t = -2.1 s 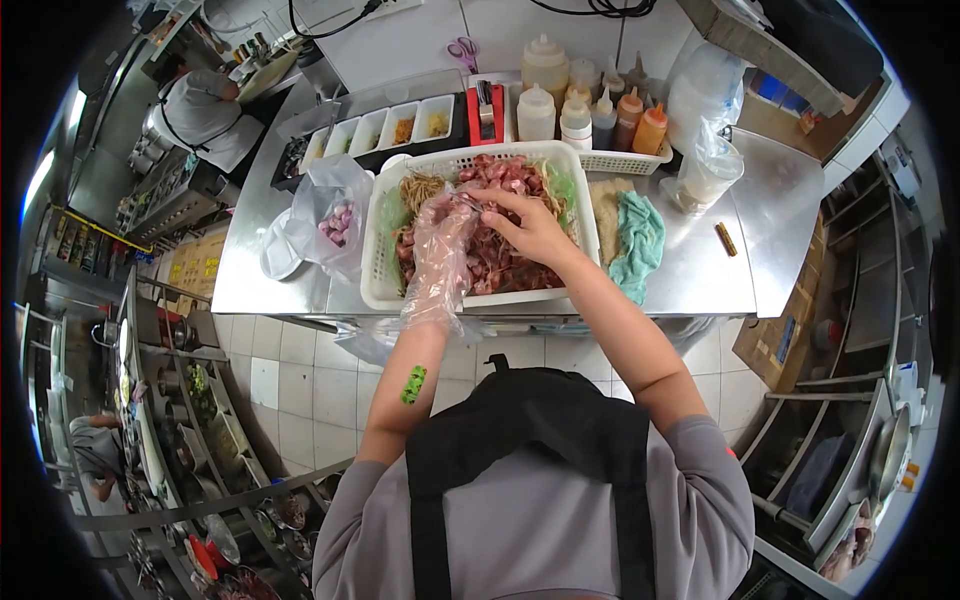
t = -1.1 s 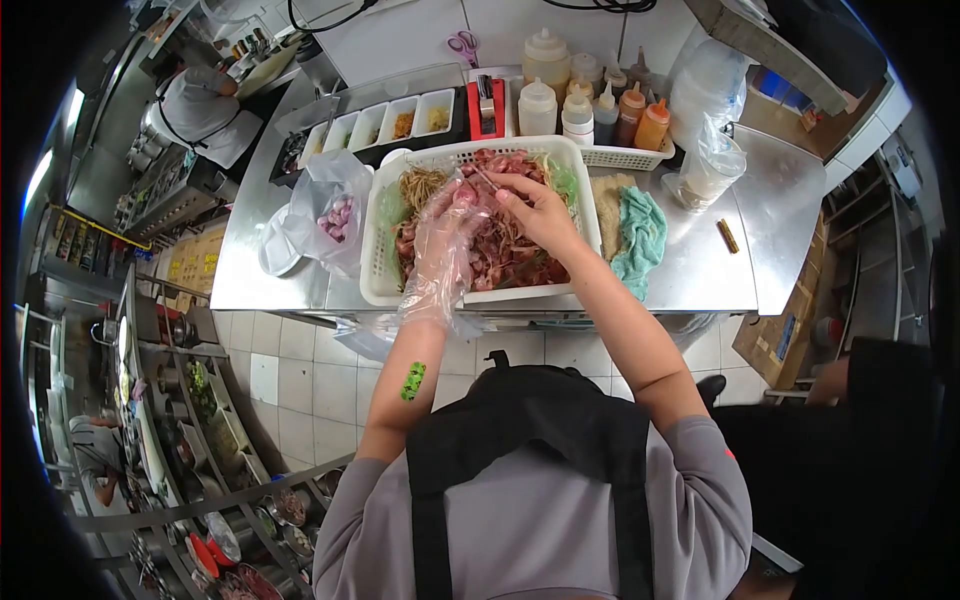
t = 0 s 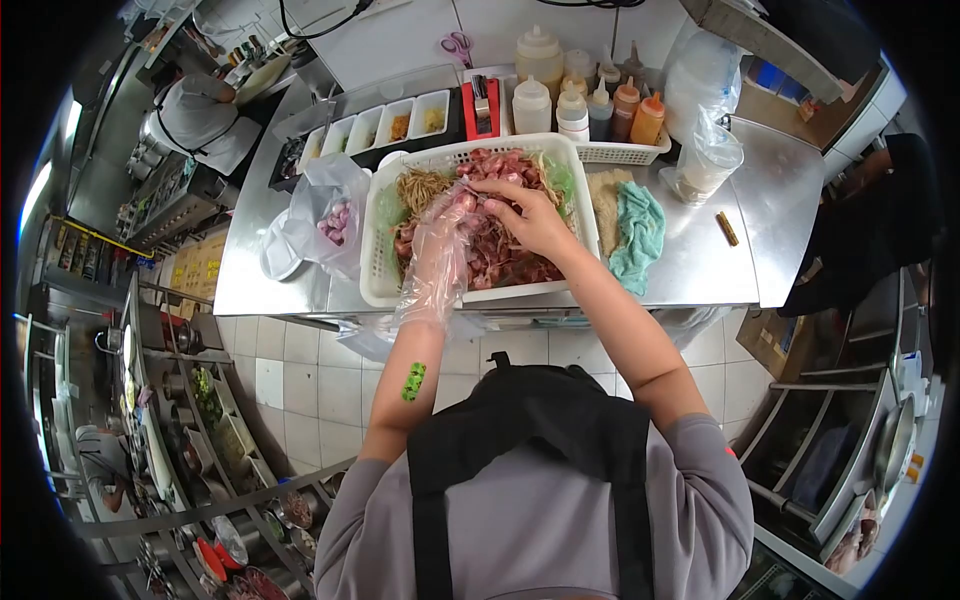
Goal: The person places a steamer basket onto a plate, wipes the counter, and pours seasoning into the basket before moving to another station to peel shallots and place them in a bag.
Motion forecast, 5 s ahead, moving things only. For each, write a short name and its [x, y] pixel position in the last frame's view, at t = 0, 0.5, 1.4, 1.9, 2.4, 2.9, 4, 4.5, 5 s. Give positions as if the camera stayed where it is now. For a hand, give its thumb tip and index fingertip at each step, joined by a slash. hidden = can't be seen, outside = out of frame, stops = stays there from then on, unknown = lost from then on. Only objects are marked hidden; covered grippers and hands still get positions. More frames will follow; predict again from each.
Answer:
right hand: [487, 205]/[474, 186] [488, 210]/[476, 183] [492, 193]/[491, 196] [498, 190]/[490, 181] [484, 212]/[472, 192] [501, 196]/[499, 176] [492, 200]/[484, 188] [484, 217]/[469, 185] [482, 213]/[475, 196]

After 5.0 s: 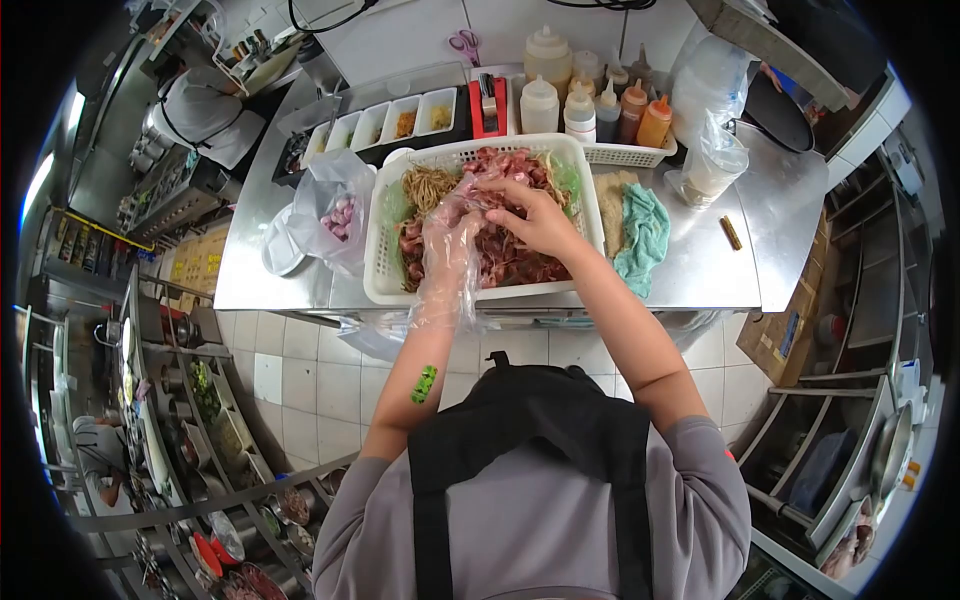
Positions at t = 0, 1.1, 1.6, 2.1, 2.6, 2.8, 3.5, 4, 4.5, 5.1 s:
left hand: [478, 216]/[476, 188] [481, 214]/[467, 175] [481, 200]/[472, 182] [468, 198]/[472, 183] [475, 202]/[476, 190] [479, 205]/[476, 188] [484, 209]/[479, 187] [474, 200]/[467, 185] [484, 204]/[479, 183] [480, 207]/[472, 187]
right hand: [490, 213]/[483, 195] [494, 217]/[482, 195] [499, 210]/[482, 188] [496, 217]/[480, 191] [498, 210]/[487, 192] [501, 208]/[489, 187] [502, 200]/[493, 181] [494, 215]/[481, 194] [506, 198]/[495, 181] [492, 215]/[480, 193]

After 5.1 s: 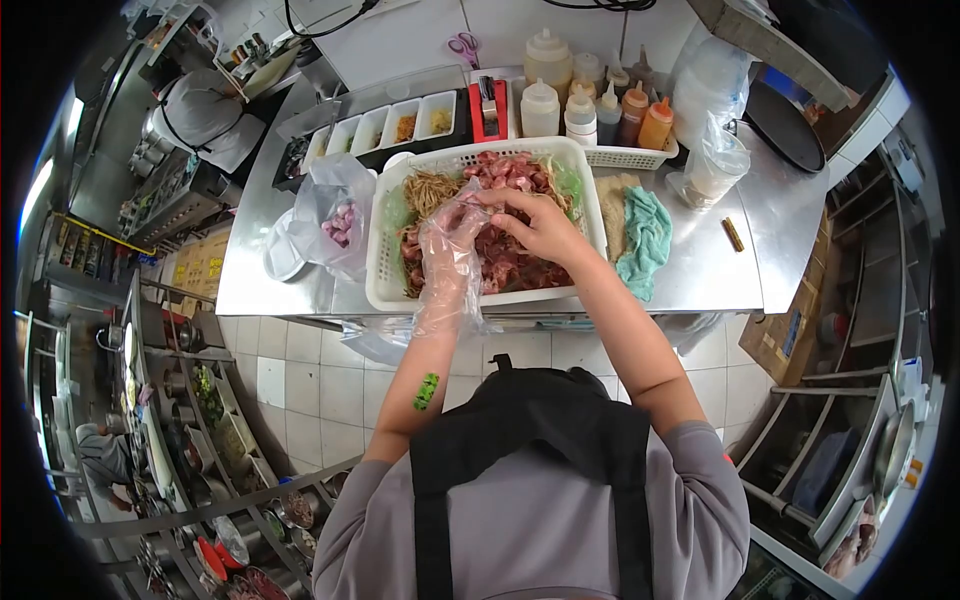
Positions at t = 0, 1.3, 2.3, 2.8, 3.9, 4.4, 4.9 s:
left hand: [481, 213]/[474, 193] [475, 202]/[470, 186] [456, 204]/[461, 188] [448, 206]/[461, 189] [467, 209]/[468, 192] [479, 204]/[472, 187] [477, 209]/[469, 188]

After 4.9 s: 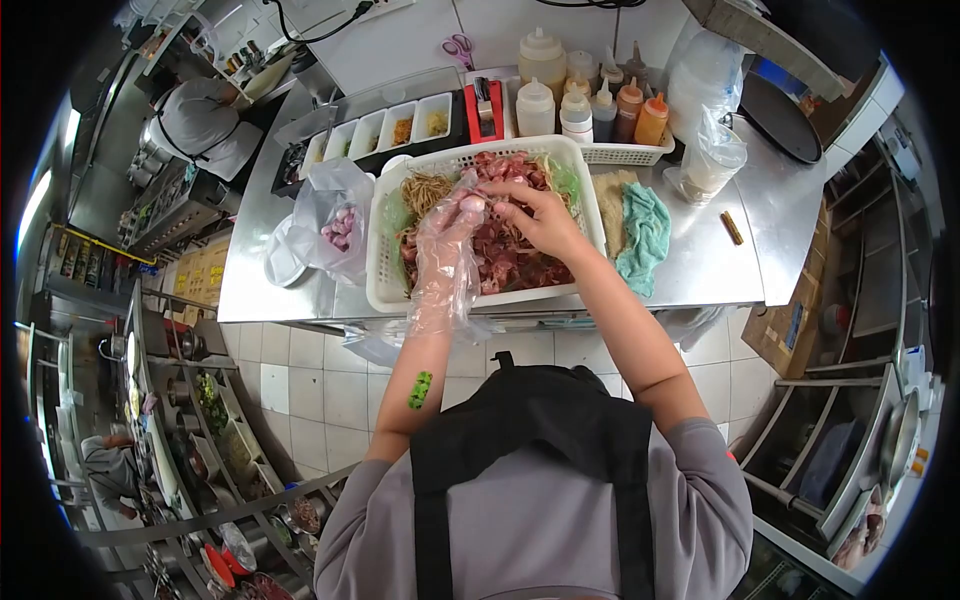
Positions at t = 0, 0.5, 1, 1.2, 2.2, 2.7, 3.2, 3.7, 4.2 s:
small paring knife: [494, 198] [487, 209] [486, 207] [486, 200] [491, 195] [486, 209] [491, 194] [478, 213] [485, 209]
left hand: [474, 209]/[467, 188] [465, 210]/[460, 188] [469, 207]/[457, 190] [468, 206]/[455, 192] [471, 208]/[467, 194] [453, 205]/[452, 191] [466, 209]/[469, 189] [448, 208]/[455, 190] [465, 209]/[464, 191]
right hand: [496, 209]/[486, 190] [492, 221]/[480, 198] [488, 216]/[479, 200] [487, 213]/[480, 196] [493, 207]/[487, 190] [485, 220]/[480, 195] [494, 206]/[487, 184] [482, 226]/[466, 197] [489, 221]/[478, 200]

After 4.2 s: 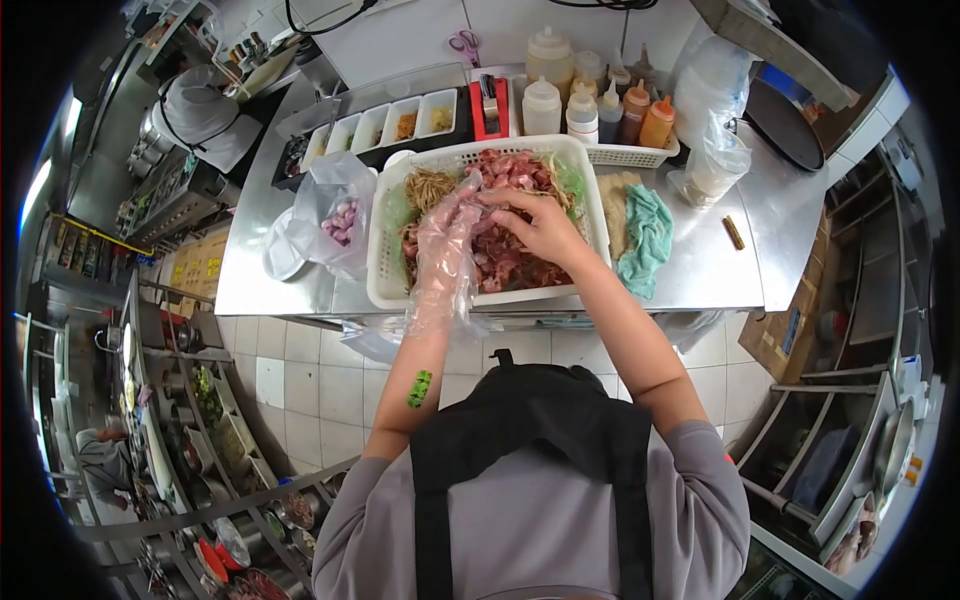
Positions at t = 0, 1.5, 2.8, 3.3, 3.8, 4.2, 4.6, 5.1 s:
left hand: [470, 206]/[469, 188] [474, 216]/[469, 194] [476, 224]/[473, 212] [479, 216]/[471, 192] [480, 221]/[469, 195] [489, 227]/[479, 203] [481, 219]/[471, 198] [483, 227]/[469, 208]

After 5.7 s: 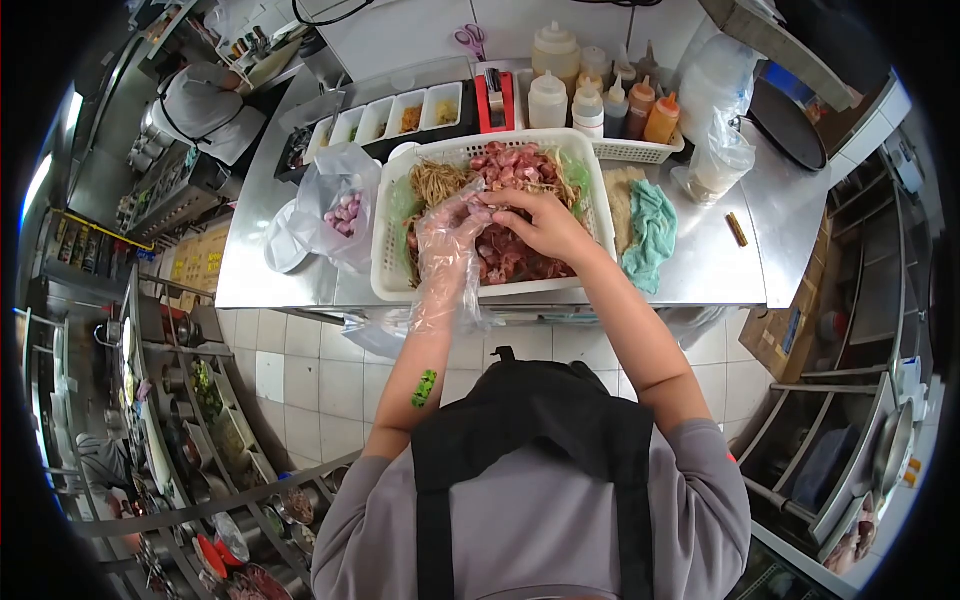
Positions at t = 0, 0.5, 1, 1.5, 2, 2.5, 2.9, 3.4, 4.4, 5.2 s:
small paring knife: [494, 207] [503, 193] [486, 208] [501, 193] [489, 206] [497, 188] [489, 204] [491, 202] [499, 192] [492, 199]
left hand: [485, 215]/[477, 196] [495, 215]/[488, 193] [475, 205]/[467, 192] [476, 205]/[471, 193] [471, 208]/[463, 193] [476, 208]/[464, 187] [471, 207]/[465, 194] [466, 207]/[458, 190] [470, 207]/[454, 184] [476, 211]/[464, 188]
right hand: [499, 220]/[485, 199] [506, 204]/[496, 191] [497, 217]/[484, 185] [505, 206]/[492, 185] [497, 218]/[479, 194] [506, 202]/[493, 179] [494, 216]/[479, 194] [499, 212]/[484, 188] [506, 204]/[491, 179] [495, 212]/[480, 189]

